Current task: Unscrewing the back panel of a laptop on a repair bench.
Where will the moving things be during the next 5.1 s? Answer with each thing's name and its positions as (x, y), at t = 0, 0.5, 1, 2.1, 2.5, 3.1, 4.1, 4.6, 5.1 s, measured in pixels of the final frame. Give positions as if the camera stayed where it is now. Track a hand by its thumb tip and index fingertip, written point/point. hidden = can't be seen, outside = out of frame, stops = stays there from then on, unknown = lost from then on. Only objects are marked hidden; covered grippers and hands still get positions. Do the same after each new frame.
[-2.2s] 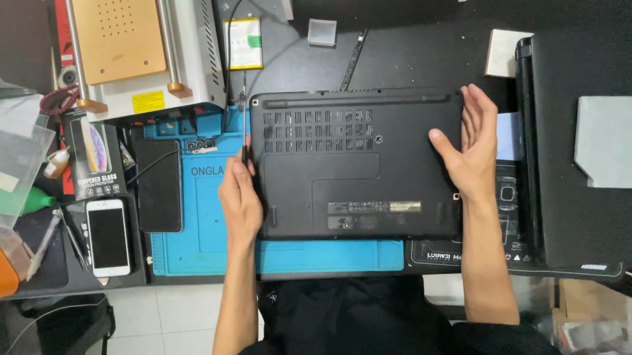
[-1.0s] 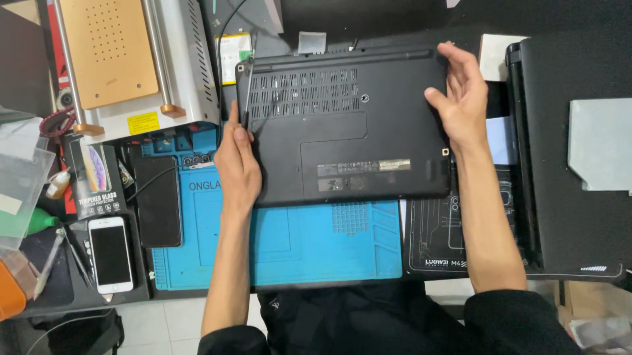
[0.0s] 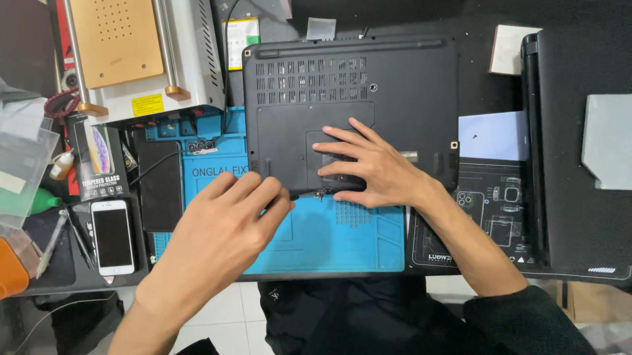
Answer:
black-handled precision screwdriver: (293, 196) hidden hidden hidden hidden hidden (278, 173) (290, 168) (293, 170)
left hand: (262, 224)/(274, 200) (303, 232)/(303, 217) (322, 226)/(303, 213) (311, 217)/(309, 200) (319, 222)/(316, 212) (311, 216)/(306, 216) (259, 177)/(255, 169) (273, 172)/(268, 170) (276, 170)/(272, 169)
right hand: (339, 202)/(326, 178) (341, 199)/(326, 177) (343, 195)/(326, 178) (349, 193)/(324, 177) (342, 195)/(326, 177) (340, 194)/(327, 172) (335, 191)/(333, 172) (343, 169)/(345, 158) (343, 171)/(346, 156)

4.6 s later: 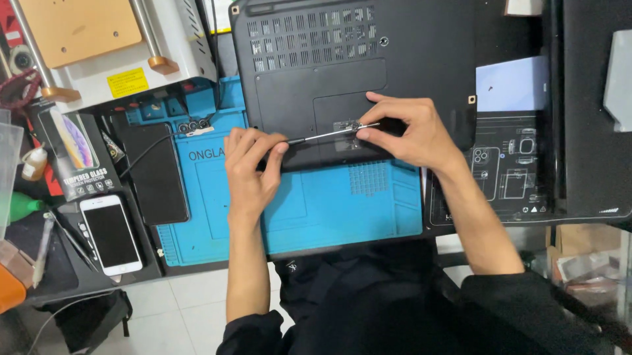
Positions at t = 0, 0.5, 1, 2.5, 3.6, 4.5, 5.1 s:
right hand: (362, 136)/(364, 123) (362, 138)/(365, 122) (363, 135)/(367, 119) (370, 133)/(372, 127) (376, 109)/(378, 106) (373, 115)/(373, 103) (374, 114)/(368, 103)

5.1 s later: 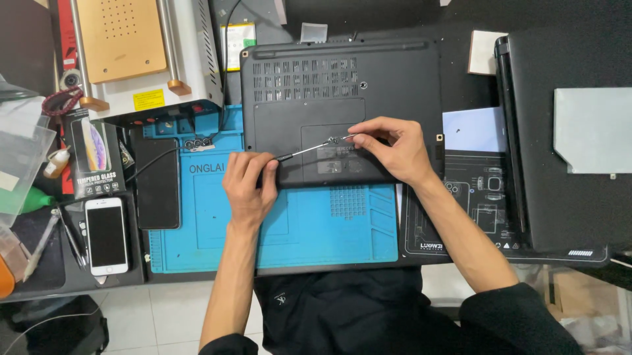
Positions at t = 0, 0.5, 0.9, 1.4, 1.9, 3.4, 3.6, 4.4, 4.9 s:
black-handled precision screwdriver: (292, 155) (290, 156) (291, 157) (272, 175) (190, 206) hidden hidden hidden hidden
left hand: (274, 159)/(271, 159) (272, 160)/(269, 158) (274, 161)/(269, 159) (255, 180)/(244, 174) (188, 225)/(167, 231) (204, 212)/(207, 197) (202, 212)/(206, 194) (216, 210)/(211, 199) (216, 204)/(208, 195)
right hand: (356, 139)/(351, 129) (357, 140)/(352, 131) (358, 143)/(353, 136) (342, 165)/(333, 158) (286, 196)/(266, 170) (284, 192)/(269, 176) stops

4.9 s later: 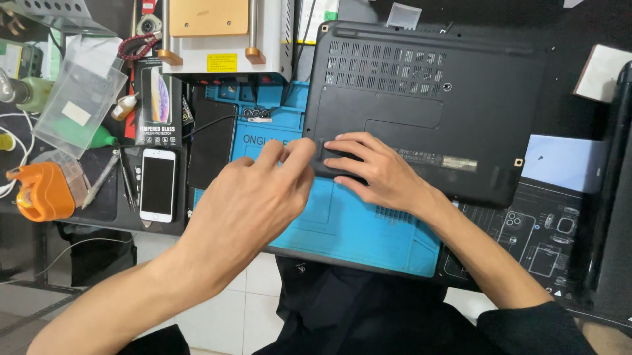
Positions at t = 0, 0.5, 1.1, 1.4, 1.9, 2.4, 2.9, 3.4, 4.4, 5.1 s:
black-handled precision screwdriver: hidden hidden (295, 169) (282, 167) (290, 155) (267, 154) (282, 157) (373, 134) (392, 135) (385, 137)
left hand: (277, 185)/(273, 174) (269, 188)/(273, 176) (256, 188)/(261, 175) (258, 189)/(261, 172) (268, 164)/(251, 160) (244, 170)/(230, 158) (259, 167)/(249, 159) (350, 137)/(347, 127) (371, 134)/(367, 126) (364, 134)/(357, 132)
right hand: (339, 184)/(328, 164) (339, 184)/(329, 164) (341, 185)/(328, 160) (355, 187)/(342, 145) (383, 139)/(410, 88) (338, 167)/(331, 129) (394, 121)/(406, 73) (439, 153)/(449, 118) (441, 152)/(445, 143) (439, 152)/(450, 145)

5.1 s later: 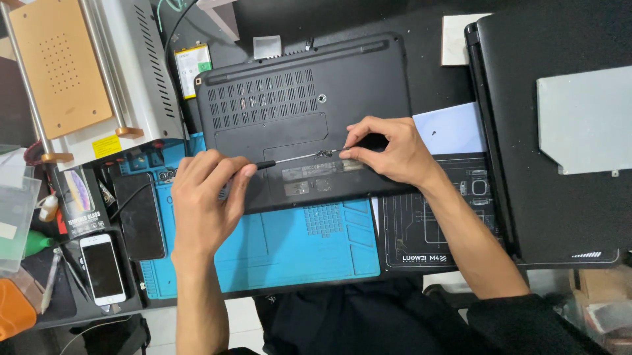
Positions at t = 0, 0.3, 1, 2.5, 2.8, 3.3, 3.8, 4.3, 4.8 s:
black-handled precision screwdriver: (275, 163) (288, 152) (348, 201) hidden hidden hidden hidden hidden (352, 200)
left hand: (253, 167)/(245, 168) (270, 160)/(259, 153) (322, 228)/(323, 213) (361, 236)/(361, 214) (363, 236)/(364, 212) (359, 233)/(357, 211) (360, 230)/(358, 211) (365, 239)/(365, 221) (321, 235)/(328, 216)
right hand: (345, 152)/(350, 144) (348, 143)/(354, 135) (373, 200)/(350, 155) (375, 203)/(352, 154) (375, 202)/(351, 153) (375, 201)/(351, 154) (375, 200)/(352, 154) (373, 203)/(352, 154) (377, 180)/(364, 155)

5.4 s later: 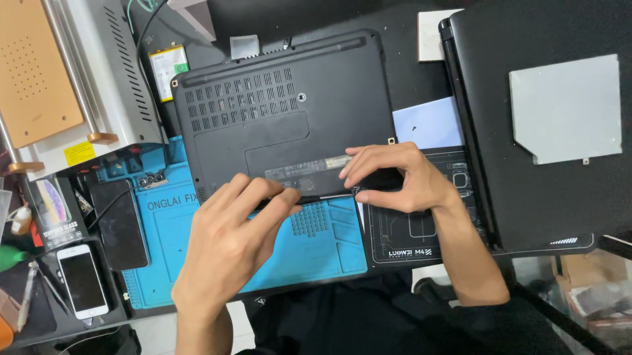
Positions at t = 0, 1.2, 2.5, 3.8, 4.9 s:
black-handled precision screwdriver: (308, 199) (298, 186) (303, 186) (299, 184) (293, 179)
left hand: (296, 209)/(293, 193) (274, 198)/(269, 187) (282, 199)/(273, 192) (278, 198)/(271, 188) (271, 191)/(260, 187)
right hand: (360, 199)/(353, 185) (357, 190)/(354, 174) (358, 161)/(357, 161) (356, 170)/(354, 162) (379, 148)/(374, 151)

